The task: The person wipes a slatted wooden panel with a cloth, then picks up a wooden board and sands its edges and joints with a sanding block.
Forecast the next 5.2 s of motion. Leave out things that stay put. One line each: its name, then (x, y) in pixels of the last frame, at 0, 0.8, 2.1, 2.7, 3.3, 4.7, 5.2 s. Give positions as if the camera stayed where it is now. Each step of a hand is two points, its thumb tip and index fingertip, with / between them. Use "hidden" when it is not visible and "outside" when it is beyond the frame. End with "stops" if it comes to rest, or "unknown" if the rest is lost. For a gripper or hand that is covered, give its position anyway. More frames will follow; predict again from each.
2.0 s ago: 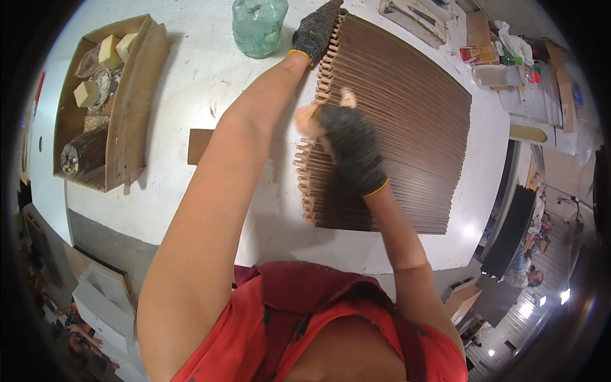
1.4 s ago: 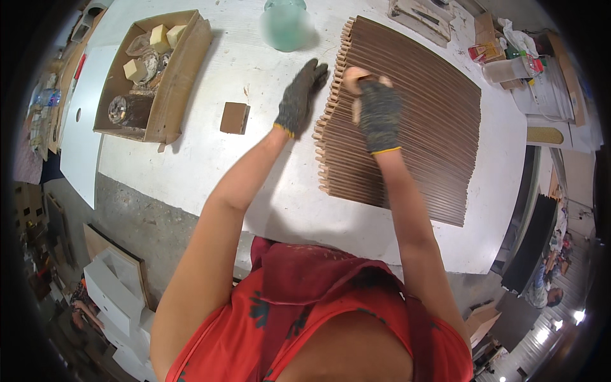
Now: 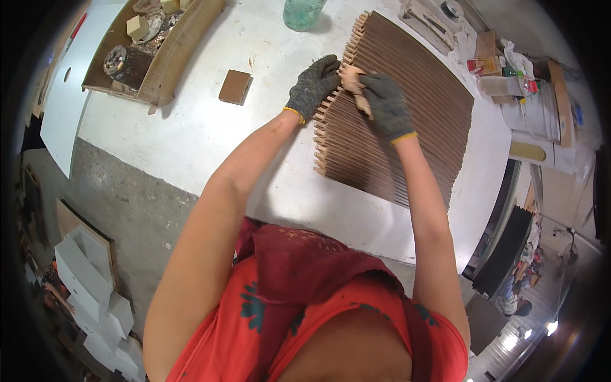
crumpled tan cloth: (353, 83) (370, 88) (392, 113) (336, 78) (320, 75) (356, 109) (393, 109)
right hand: (368, 91)/(362, 79) (374, 99)/(367, 86) (407, 108)/(407, 99) (345, 87)/(342, 76) (321, 80)/(326, 75) (365, 106)/(361, 97) (407, 110)/(406, 99)

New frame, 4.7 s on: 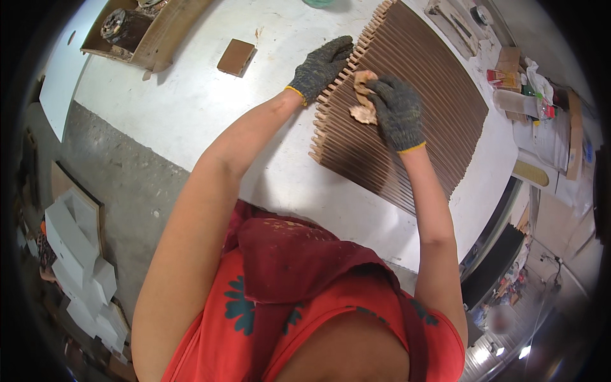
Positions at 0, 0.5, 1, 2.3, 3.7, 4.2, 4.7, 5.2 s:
crumpled tan cloth: (364, 96) (403, 103) (326, 52) (356, 139) (395, 141) (415, 192) (335, 142) (343, 152)
left hand: (346, 62)/(349, 41) (345, 59)/(346, 40) (339, 54)/(342, 38) (333, 168)/(321, 99) (327, 160)/(323, 98) (318, 156)/(318, 97) (307, 142)/(311, 98) (305, 146)/(312, 100)
right hand: (374, 96)/(372, 85) (419, 107)/(419, 96) (332, 64)/(336, 53) (366, 148)/(364, 137) (395, 153)/(401, 139) (419, 200)/(421, 191) (345, 156)/(347, 148) (353, 168)/(353, 159)

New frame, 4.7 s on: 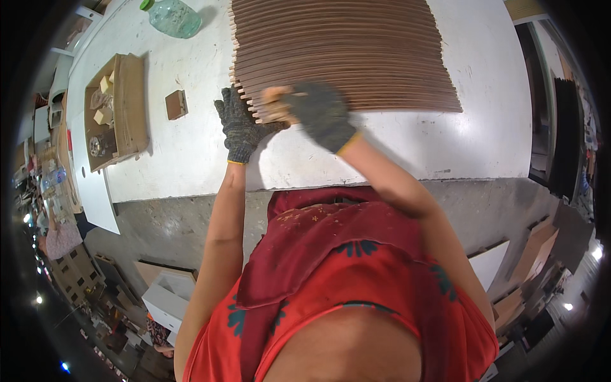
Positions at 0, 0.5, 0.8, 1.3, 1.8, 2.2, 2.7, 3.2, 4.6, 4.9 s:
crumpled tan cloth: (276, 101) (297, 103) (420, 91) (399, 101) (380, 101) (324, 104) (305, 107) (389, 102) (448, 79) (439, 72)
left hand: (279, 118)/(244, 87) (274, 121)/(243, 88) (271, 118)/(239, 104) (271, 122)/(240, 104) (273, 109)/(243, 99) (274, 107)/(243, 98) (274, 105)/(243, 97) (272, 107)/(241, 98) (251, 110)/(232, 96) unknown
right hand: (295, 105)/(292, 98) (317, 110)/(311, 103) (428, 99)/(427, 89) (411, 110)/(407, 98) (396, 114)/(387, 102) (345, 118)/(333, 105) (323, 119)/(313, 105) (397, 109)/(395, 104) (453, 95)/(457, 82) (442, 89)/(456, 75)

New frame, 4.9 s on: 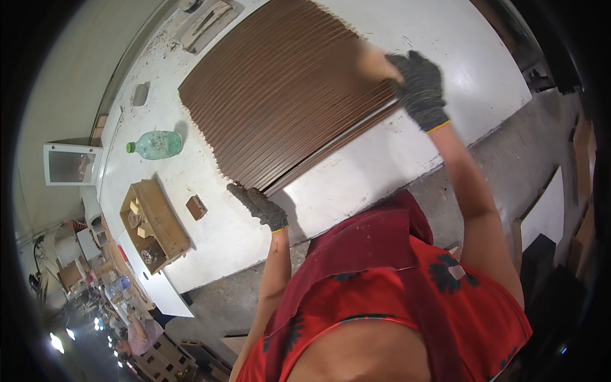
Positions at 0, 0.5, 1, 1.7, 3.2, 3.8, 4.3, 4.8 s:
crumpled tan cloth: (378, 66) (264, 135) (235, 143) (267, 62) outside (380, 45) (382, 140) (358, 108)
panel of stacked brown wooden slats: (281, 93) (281, 93) (281, 93) (281, 93) (282, 88) (267, 93) (278, 88) (260, 70)
brown wooden slat with dowels: (334, 147) (334, 147) (334, 147) (334, 147) (344, 157) (330, 154) (338, 149) (314, 118)
right hand: (392, 79)/(393, 57) (280, 138)/(268, 130) (251, 145)/(243, 137) (282, 66)/(277, 59) outside (389, 50)/(385, 35) (383, 130)/(383, 124) (357, 101)/(358, 94)

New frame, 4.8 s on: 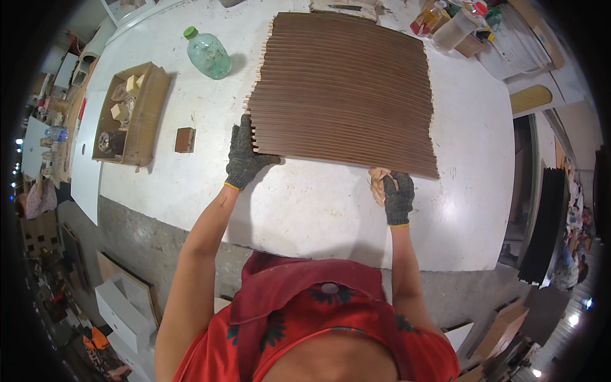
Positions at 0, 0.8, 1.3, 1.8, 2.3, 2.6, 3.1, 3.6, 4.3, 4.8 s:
crumpled tan cloth: (379, 183) (418, 184) (405, 199) (425, 205) (434, 205) (434, 206) (435, 205) (438, 202) (440, 201) (377, 187)
brown wooden slat with dowels: (346, 162) (337, 155) (326, 162) (333, 194) (326, 189) (333, 180) (323, 168) (298, 160) (286, 214) (280, 214)
left hand: (281, 161)/(254, 116) (267, 170)/(250, 146) (303, 179)/(311, 154) (307, 203)/(308, 183) (297, 216)/(302, 215) (300, 230)/(299, 202) (285, 237)/(276, 209) (274, 232)/(260, 206) (274, 224)/(273, 205) (219, 226)/(196, 215)
right hand: (384, 178)/(388, 174) (428, 180)/(433, 169) (415, 197)/(417, 184) (440, 206)/(433, 193) (445, 202)/(435, 191) (444, 202)/(435, 192) (448, 201)/(437, 190) (454, 199)/(435, 184) (456, 197)/(446, 183) (390, 191)/(389, 180)

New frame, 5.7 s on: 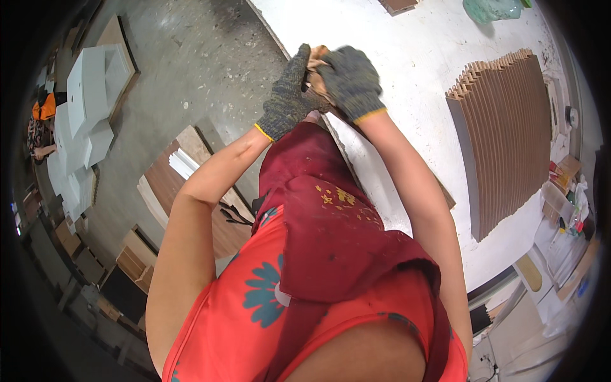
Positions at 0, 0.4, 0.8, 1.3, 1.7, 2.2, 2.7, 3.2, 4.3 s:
crumpled tan cloth: (318, 72) (394, 99) (444, 175) (441, 159) (452, 204) (393, 139) (445, 238) (438, 229) (449, 268)
brown wooden slat with dowels: (368, 143) (391, 137) (393, 143) (390, 147) (395, 148) (395, 150) (391, 146) (395, 150) (526, 92)
left hand: (329, 101)/(308, 46) (337, 121)/(345, 60) (329, 116)/(358, 67) (327, 114)/(359, 67) (329, 111)/(360, 70) (328, 111)/(357, 85) (327, 108)/(358, 87) (360, 143)/(395, 122) (405, 137)/(429, 39)
right hand: (322, 69)/(326, 63) (381, 93)/(384, 76) (436, 171)/(437, 171) (410, 164)/(422, 152) (439, 198)/(445, 195) (361, 134)/(378, 123) (443, 235)/(446, 233) (429, 226)/(433, 221) (443, 180)/(460, 174)

